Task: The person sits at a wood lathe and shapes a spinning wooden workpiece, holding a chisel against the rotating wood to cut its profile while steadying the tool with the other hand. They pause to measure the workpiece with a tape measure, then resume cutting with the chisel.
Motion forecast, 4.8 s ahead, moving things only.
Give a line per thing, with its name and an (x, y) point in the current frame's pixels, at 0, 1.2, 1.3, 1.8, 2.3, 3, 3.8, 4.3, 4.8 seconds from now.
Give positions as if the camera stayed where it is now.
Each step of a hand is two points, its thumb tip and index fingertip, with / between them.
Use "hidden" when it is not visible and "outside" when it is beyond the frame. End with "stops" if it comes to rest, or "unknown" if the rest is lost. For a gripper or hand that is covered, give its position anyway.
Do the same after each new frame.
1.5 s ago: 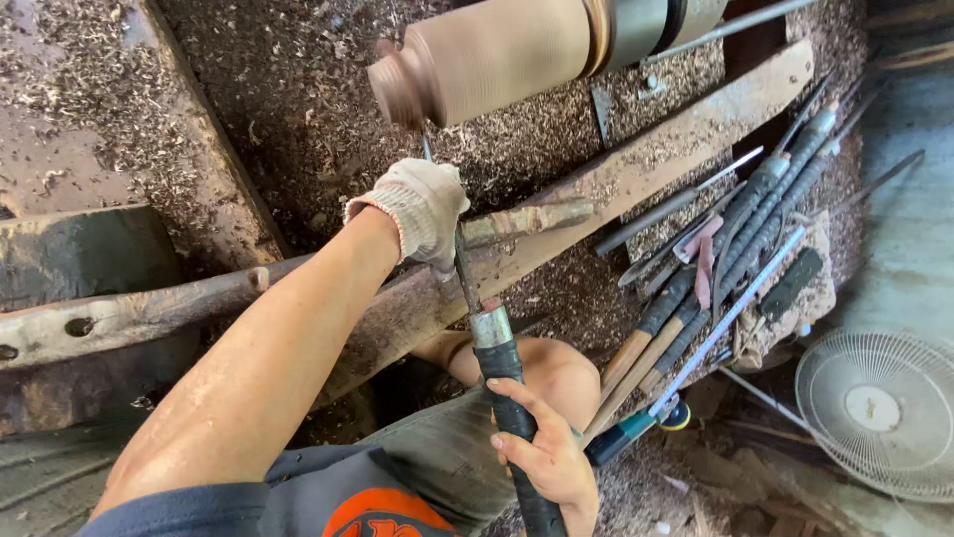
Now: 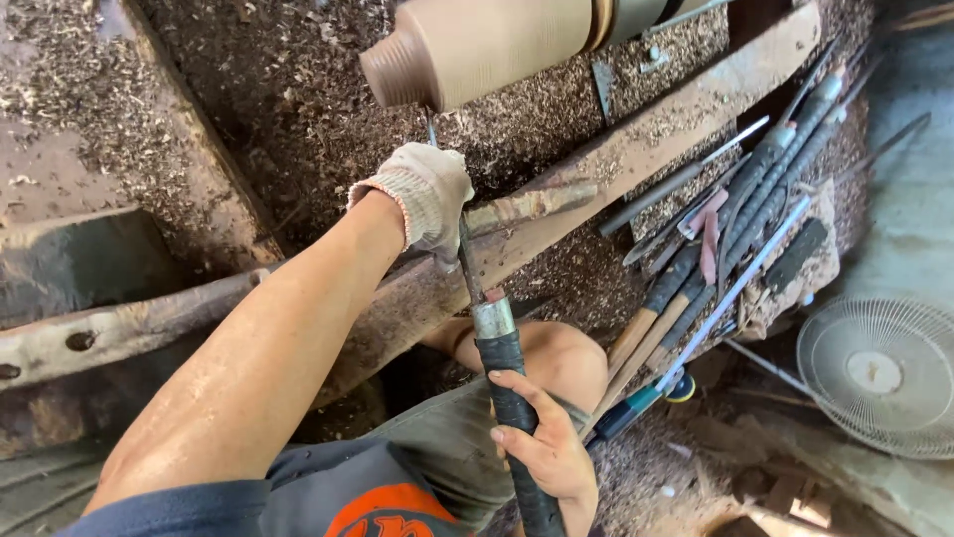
long chisel with black-wrapped handle: (493, 319) (525, 300) (524, 298) (526, 329) (495, 339) (499, 333) (483, 332) (495, 328) (475, 333)
left hand: (440, 265)/(437, 214) (462, 265)/(440, 207) (459, 262)/(445, 205) (450, 234)/(477, 196) (457, 252)/(467, 225) (445, 262)/(451, 225) (438, 265)/(450, 216) stops
right hand: (494, 436)/(496, 381) (552, 402)/(536, 352) (554, 395)/(538, 348) (544, 457)/(557, 350) (478, 464)/(518, 366) (500, 460)/(511, 371) (473, 461)/(490, 375) (493, 455)/(502, 370) (459, 461)/(478, 377)

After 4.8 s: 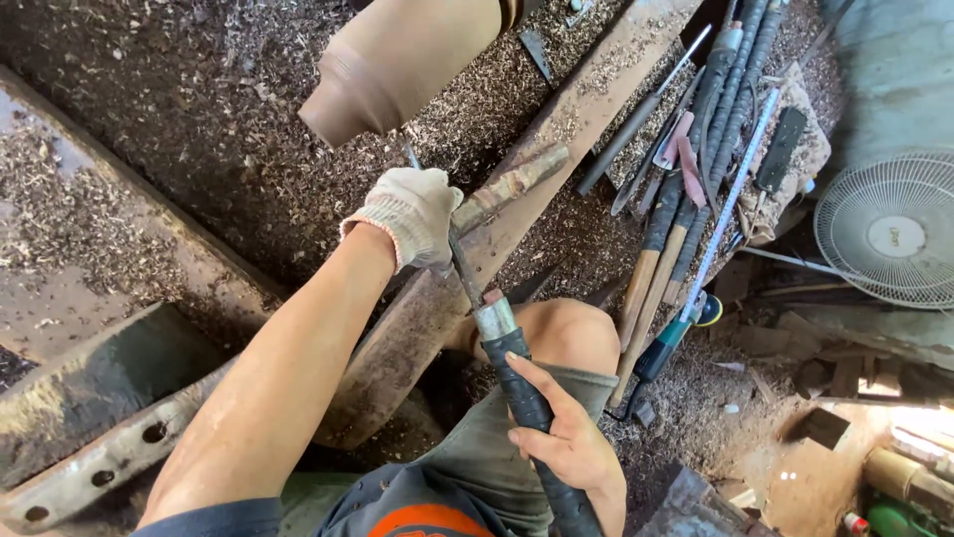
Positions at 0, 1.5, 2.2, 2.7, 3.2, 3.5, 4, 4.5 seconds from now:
long chisel with black-wrapped handle: (495, 321) (503, 310) (505, 308) (513, 301) (508, 308) (502, 311) (505, 304) (513, 300)
left hand: (441, 272)/(435, 220) (440, 259)/(438, 219) (440, 252)/(430, 222) (439, 258)/(430, 224) (435, 221)/(446, 181) (437, 237)/(443, 205) (438, 228)/(437, 210) (435, 231)/(434, 214)
right hand: (515, 441)/(511, 360) (524, 429)/(520, 351) (533, 425)/(523, 357) (546, 414)/(530, 349) (539, 430)/(529, 354) (524, 433)/(519, 359) (533, 423)/(522, 356) (554, 417)/(534, 350)

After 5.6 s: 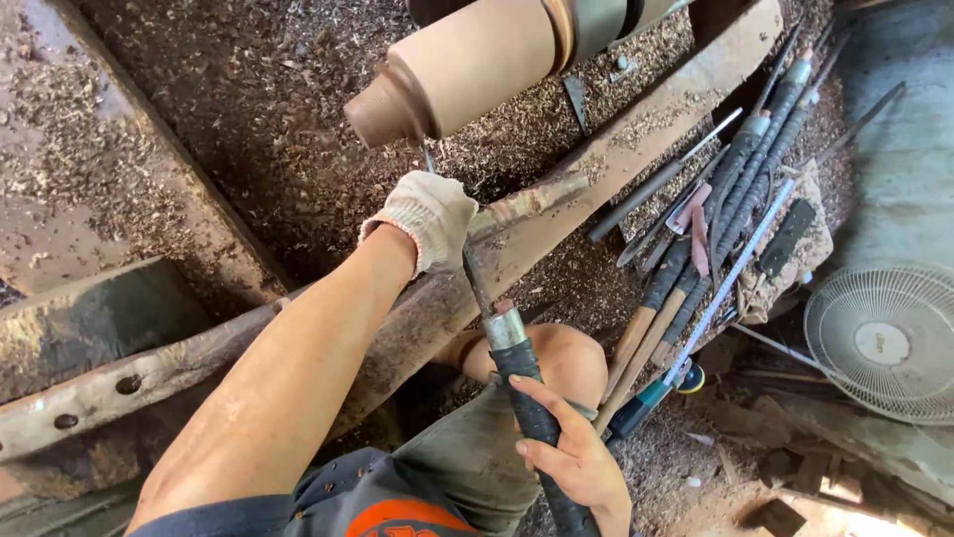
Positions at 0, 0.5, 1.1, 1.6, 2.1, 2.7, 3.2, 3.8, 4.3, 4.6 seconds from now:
long chisel with black-wrapped handle: (505, 330) (525, 312) (503, 325) (501, 329) (531, 312) (535, 300) (509, 321) (510, 321) (527, 306) (531, 304)
right hand: (520, 451)/(518, 383) (557, 427)/(541, 360) (515, 448)/(516, 378) (512, 453)/(512, 386) (565, 426)/(550, 362) (581, 409)/(559, 347) (527, 443)/(524, 374) (528, 443)/(524, 377) (565, 419)/(547, 356) (568, 417)/(551, 354)

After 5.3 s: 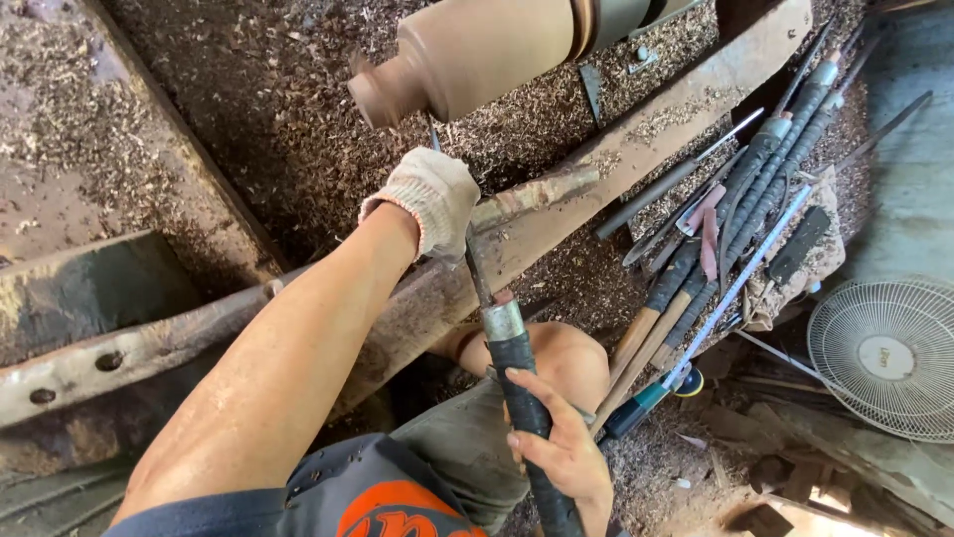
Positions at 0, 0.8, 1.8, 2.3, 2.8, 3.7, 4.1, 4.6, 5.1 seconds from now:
long chisel with black-wrapped handle: (502, 321) (552, 332) (520, 311) (517, 313) (504, 317) (513, 311) (504, 318) (505, 313) (516, 308)
left hand: (443, 247)/(437, 221) (458, 222)/(498, 167) (455, 231)/(451, 199) (455, 234)/(447, 204) (451, 231)/(450, 203) (453, 224)/(445, 206) (453, 231)/(445, 204) (451, 225)/(443, 206) (450, 227)/(439, 211)
right hand: (511, 444)/(512, 375) (614, 428)/(598, 368) (563, 426)/(546, 347) (557, 429)/(543, 356) (533, 438)/(526, 363) (550, 429)/(536, 350) (528, 437)/(522, 363) (537, 431)/(526, 358) (554, 421)/(538, 349)

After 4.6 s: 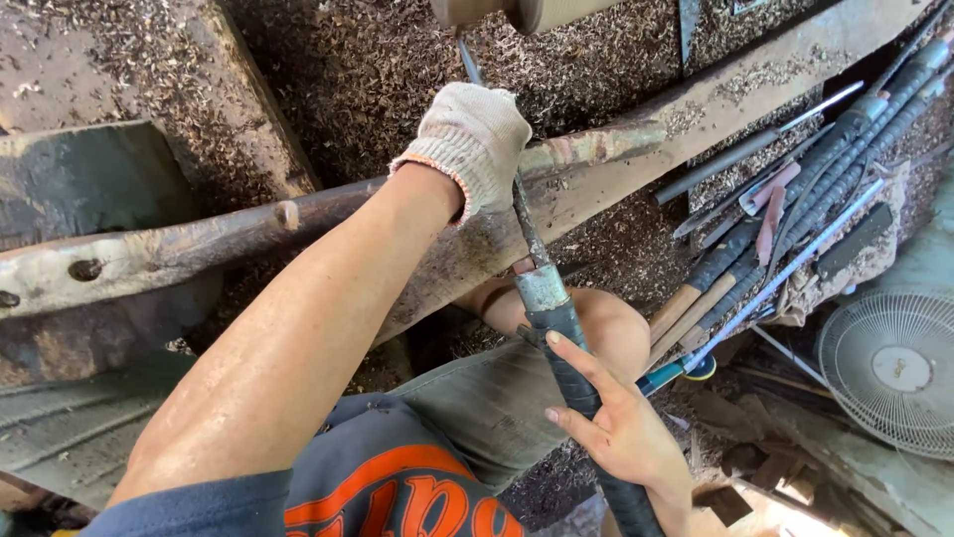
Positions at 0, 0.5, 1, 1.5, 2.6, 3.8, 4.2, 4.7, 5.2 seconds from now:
long chisel with black-wrapped handle: (541, 288) (555, 285) (539, 291) (522, 295) (558, 283) (516, 299) (541, 285) (560, 278) (547, 286)
right hand: (554, 416)/(556, 340) (576, 410)/(572, 332) (547, 422)/(553, 344) (514, 426)/(532, 350) (582, 407)/(574, 326) (504, 432)/(522, 358) (553, 411)/(556, 338) (584, 397)/(575, 321) (557, 414)/(561, 340)

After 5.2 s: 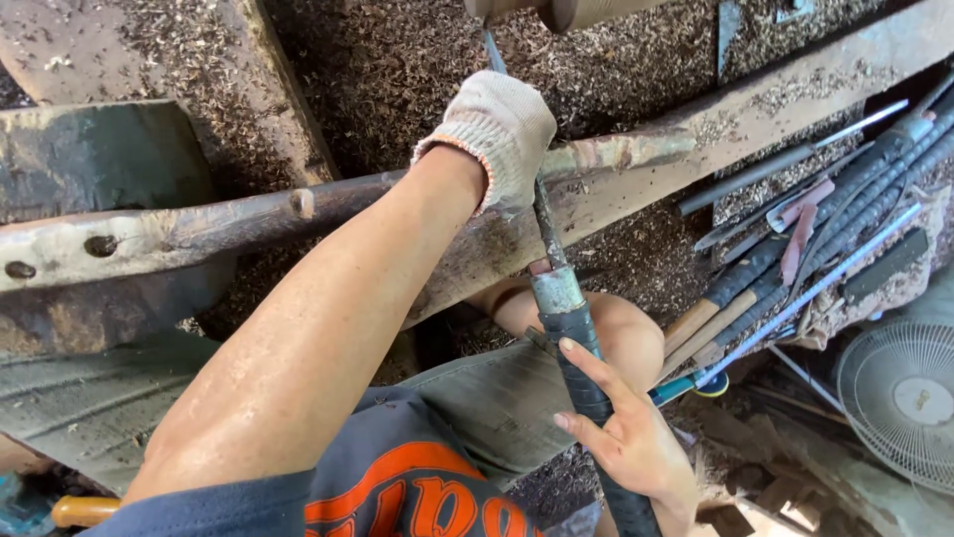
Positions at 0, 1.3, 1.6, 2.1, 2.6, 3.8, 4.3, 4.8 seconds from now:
long chisel with black-wrapped handle: (559, 291) (561, 288) (571, 280) (564, 283) (548, 289) (534, 294) stops
right hand: (560, 422)/(570, 346) (564, 419)/(572, 340) (585, 406)/(587, 333) (579, 415)/(582, 339) (537, 420)/(555, 348) (522, 431)/(535, 359) stops

